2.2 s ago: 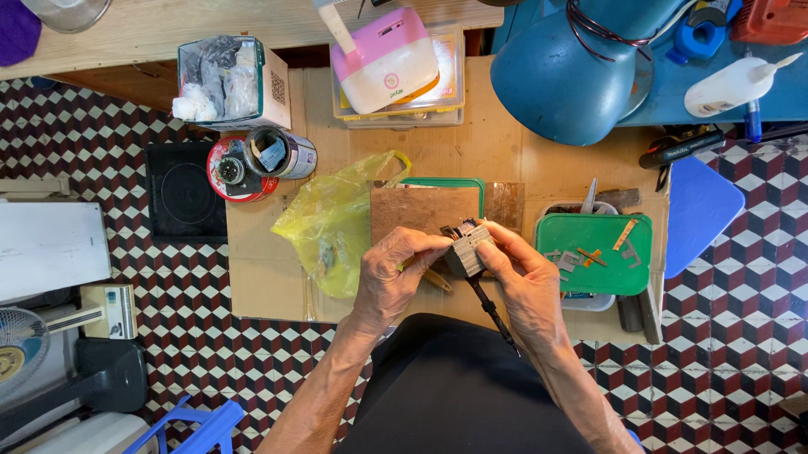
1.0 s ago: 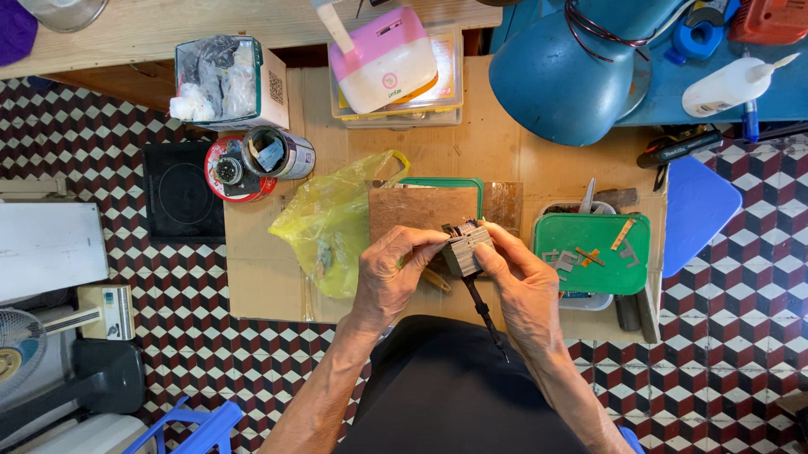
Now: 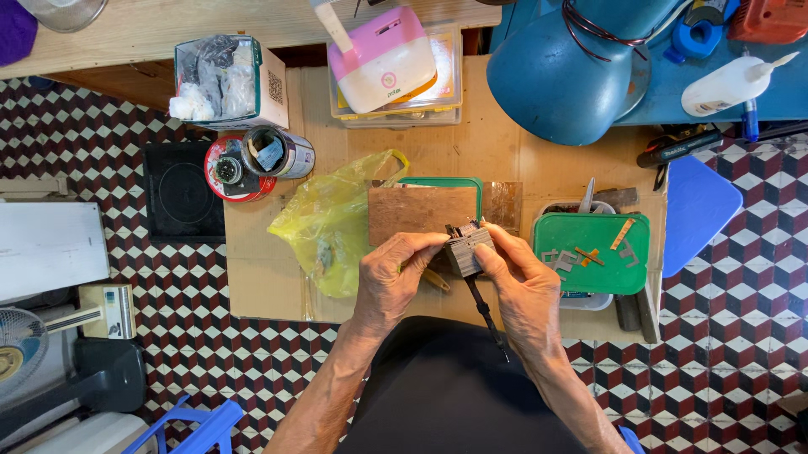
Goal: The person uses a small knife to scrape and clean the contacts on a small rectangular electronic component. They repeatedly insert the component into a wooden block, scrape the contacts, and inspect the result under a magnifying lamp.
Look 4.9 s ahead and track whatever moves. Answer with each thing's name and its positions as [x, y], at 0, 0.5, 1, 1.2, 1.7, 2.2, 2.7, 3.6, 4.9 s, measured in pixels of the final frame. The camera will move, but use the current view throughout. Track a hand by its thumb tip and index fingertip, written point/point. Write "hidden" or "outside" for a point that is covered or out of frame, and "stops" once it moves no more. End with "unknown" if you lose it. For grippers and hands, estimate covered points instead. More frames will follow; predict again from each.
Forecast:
small transformer with black cord: [470, 250] [474, 248] [486, 239] [481, 237] [457, 233] [449, 227] [457, 231] [453, 236] [449, 235]
small green-handled knife: hidden hidden [500, 274] [498, 278] [489, 236] [488, 231] [486, 227] [490, 235] [489, 234]
left hand: [438, 249]/[443, 235] [446, 249]/[449, 236] [456, 245]/[443, 217] [482, 255]/[480, 232] [451, 251]/[442, 206] [446, 242]/[442, 206] [457, 251]/[448, 218] [459, 218]/[459, 209] [455, 214]/[451, 215]
right hand: [481, 254]/[485, 223] [483, 251]/[489, 221] [498, 246]/[505, 217] [495, 247]/[500, 216] [479, 249]/[494, 227] [450, 238]/[462, 226] [475, 243]/[478, 230] [479, 246]/[477, 233] [481, 248]/[478, 234]

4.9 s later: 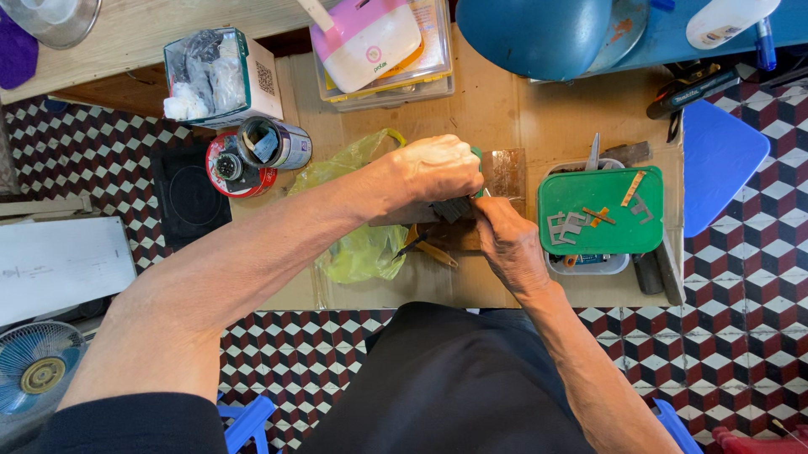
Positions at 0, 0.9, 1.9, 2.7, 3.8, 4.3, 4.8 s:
small transformer with black cord: [451, 208] [463, 206] [464, 200] [461, 201] [426, 185] stops
small green-handled knife: [489, 201] [488, 202] [490, 201] [492, 219] [526, 225] stops
left hand: [455, 187]/[451, 188] [469, 186]/[471, 174] [481, 209]/[462, 176] [478, 215]/[456, 174] [439, 205]/[420, 160] [439, 194]/[421, 158] [441, 203]/[421, 159]
right hand: [483, 217]/[478, 202] [488, 209]/[487, 201] [503, 204]/[495, 203] [509, 209]/[506, 202] [466, 205]/[466, 191] [461, 203]/[459, 193] [581, 241]/[579, 240]

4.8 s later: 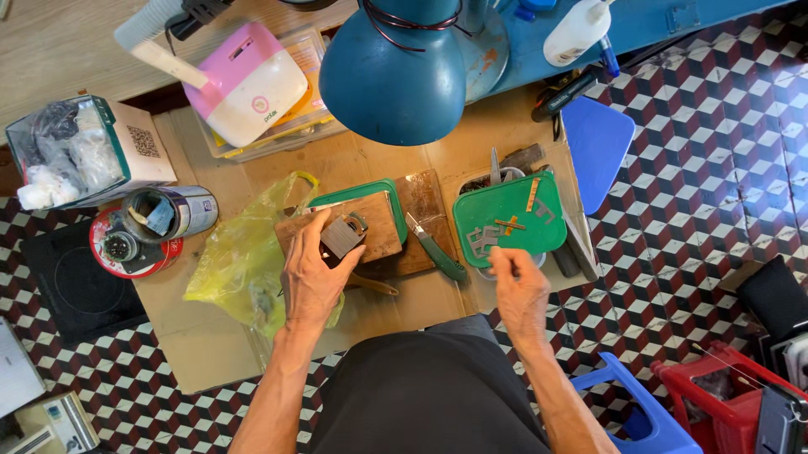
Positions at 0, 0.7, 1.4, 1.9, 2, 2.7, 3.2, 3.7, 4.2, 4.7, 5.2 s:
gray E-shaped metal plate: [477, 243] [477, 243] [477, 243] [477, 243] [482, 245] [467, 250] [454, 247] [464, 240] [460, 240] [447, 239] [455, 239]
gray E-shaped metal plate: [490, 236] [490, 236] [490, 236] [490, 236] [490, 236] [487, 237] [486, 229] [502, 224] [492, 235] [490, 237] [485, 236]
left hand: [358, 249]/[327, 212] [354, 269]/[312, 230] [486, 256]/[468, 233] [488, 258]/[462, 236] [492, 257]/[467, 237] [460, 258]/[451, 254] [458, 262]/[450, 256] [442, 246]/[442, 232] [460, 259]/[450, 241] [448, 257]/[443, 245] [456, 257]/[450, 245]
right hand: [493, 253]/[492, 251] [510, 254]/[513, 245] [542, 252]/[532, 252] [534, 231]/[535, 220] [517, 240]/[516, 225] [497, 241]/[498, 232] [497, 236]/[487, 227] [514, 225]/[499, 215] [504, 239]/[490, 231] [498, 243]/[484, 232] [496, 240]/[483, 229]

